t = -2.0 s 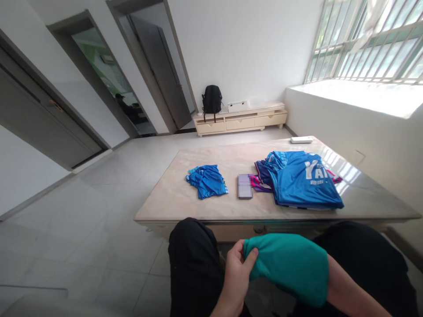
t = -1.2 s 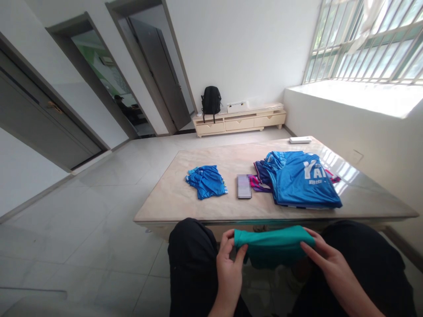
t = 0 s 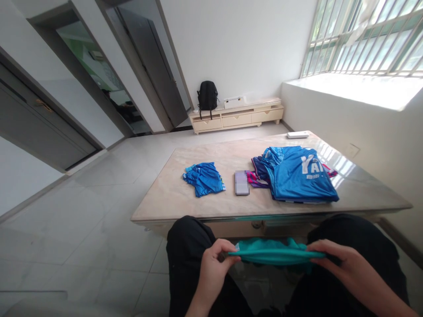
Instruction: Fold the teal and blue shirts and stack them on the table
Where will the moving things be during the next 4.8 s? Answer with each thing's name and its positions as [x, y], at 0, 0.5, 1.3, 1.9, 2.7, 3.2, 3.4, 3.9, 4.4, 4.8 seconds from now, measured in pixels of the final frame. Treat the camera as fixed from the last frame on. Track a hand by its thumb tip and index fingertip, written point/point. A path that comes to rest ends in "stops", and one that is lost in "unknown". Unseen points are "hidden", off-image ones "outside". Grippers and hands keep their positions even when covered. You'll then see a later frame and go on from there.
teal shirt: [272, 253] [273, 272] [273, 265] [274, 265] [262, 259] [275, 140] [289, 150] [295, 167] stops
left hand: [241, 256]/[236, 255] [238, 261]/[233, 259] [237, 251]/[234, 255] [236, 251]/[234, 254] [227, 226]/[225, 227] [314, 111]/[313, 113] [336, 166]/[337, 170] [267, 221]/[270, 219] [213, 195]/[212, 186] [212, 188]/[211, 179]
right hand: [310, 258]/[306, 255] [311, 267]/[309, 270] [309, 262]/[309, 266] [310, 261]/[307, 263] [290, 243]/[291, 245] [282, 158]/[285, 160] [285, 168]/[282, 170] [271, 191]/[268, 192] [258, 203]/[256, 203] [257, 201]/[255, 203]

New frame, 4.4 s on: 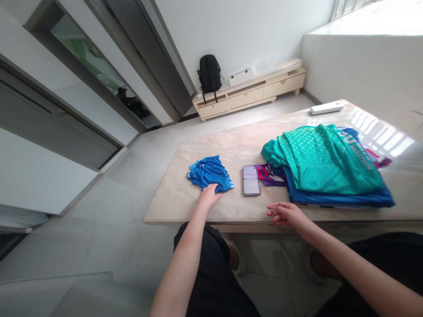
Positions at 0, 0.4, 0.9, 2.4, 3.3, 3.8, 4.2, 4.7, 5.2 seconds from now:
blue shirt with patterned trim: [210, 173] [210, 173] [212, 173] [251, 238] [262, 236] [260, 234] [258, 234] [251, 225] [264, 230]
left hand: [220, 195]/[218, 185] [218, 187]/[216, 176] [219, 189]/[219, 181] [236, 222]/[242, 218] [246, 212]/[247, 206] [245, 210]/[243, 209] [242, 207]/[241, 206] [255, 218]/[256, 217] [263, 230]/[264, 215]
right hand: [271, 208]/[268, 208] [270, 206]/[268, 207] [270, 205]/[268, 207] [261, 220]/[251, 229] [264, 231]/[258, 226] [264, 228]/[257, 224] [259, 235]/[261, 237] [257, 230]/[253, 219] [264, 219]/[259, 219]

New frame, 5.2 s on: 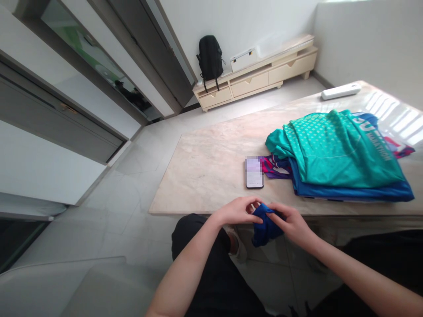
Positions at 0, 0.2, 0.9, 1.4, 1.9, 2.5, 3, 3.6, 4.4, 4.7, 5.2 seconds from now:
blue shirt with patterned trim: [266, 225] [266, 226] [269, 222] [269, 217] [265, 226] [267, 219] [263, 224] [256, 223] [277, 229] [272, 223] [267, 219]
left hand: [265, 224]/[266, 208] [263, 227]/[261, 222] [264, 217]/[264, 198] [255, 208]/[260, 213] [260, 214]/[262, 219] [255, 208]/[256, 214] [258, 210]/[259, 216] [247, 206]/[252, 209] [266, 222]/[267, 215] [251, 210]/[258, 211] [242, 207]/[248, 206]
right hand: [266, 213]/[261, 213] [268, 213]/[262, 211] [268, 207]/[266, 208] [274, 202]/[273, 200] [264, 216]/[262, 210] [276, 206]/[272, 199] [268, 209]/[267, 209] [272, 228]/[270, 229] [273, 206]/[264, 209] [274, 200]/[269, 201] [278, 191]/[281, 197]

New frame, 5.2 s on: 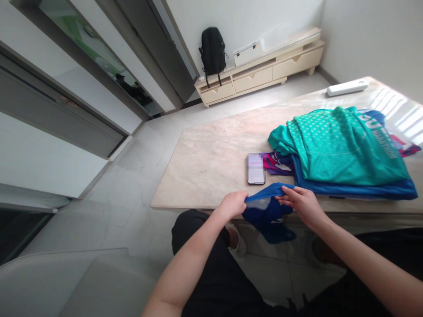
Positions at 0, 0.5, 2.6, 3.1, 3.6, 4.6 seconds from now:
blue shirt with patterned trim: [268, 214] [267, 214] [282, 306] [286, 295] [296, 293] [280, 292]
left hand: [243, 203]/[249, 202] [239, 198]/[247, 196] [214, 257]/[219, 252] [215, 243]/[220, 253] [224, 233]/[231, 244] [282, 272]/[280, 270]
right hand: [280, 187]/[283, 193] [285, 185]/[287, 182] unknown

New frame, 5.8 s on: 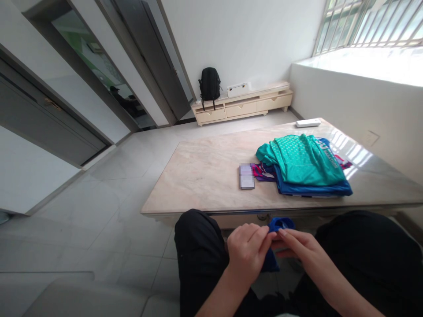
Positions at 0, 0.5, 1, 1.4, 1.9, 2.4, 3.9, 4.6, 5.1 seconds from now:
blue shirt with patterned trim: [274, 240] [277, 242] [274, 235] [279, 242] [285, 247] [282, 245] [285, 247] [288, 246] [292, 248]
left hand: [270, 235]/[271, 232] [277, 246]/[275, 240] [247, 212]/[253, 219] [254, 217]/[261, 225] [267, 230]/[267, 229] [264, 221]/[263, 218] [269, 228]/[268, 226] [272, 233]/[262, 217] [264, 233]/[268, 232]
right hand: [276, 230]/[268, 237] [280, 235]/[269, 223] [282, 227]/[280, 226] [278, 228]/[279, 223] [283, 225]/[284, 222] [283, 228]/[283, 225] [283, 231]/[283, 227] [282, 235]/[281, 236] [293, 228]/[291, 229]

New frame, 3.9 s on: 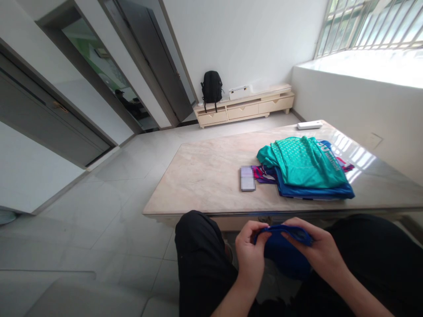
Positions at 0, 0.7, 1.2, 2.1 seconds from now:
blue shirt with patterned trim: [284, 249] [287, 249] [291, 250] [308, 241]
left hand: [269, 230]/[268, 228] [272, 235]/[262, 219] [263, 235]/[267, 234] [252, 244]/[252, 248]
right hand: [282, 233]/[283, 229] [281, 237]/[281, 238] [292, 230]/[291, 231] [325, 218]/[326, 210]

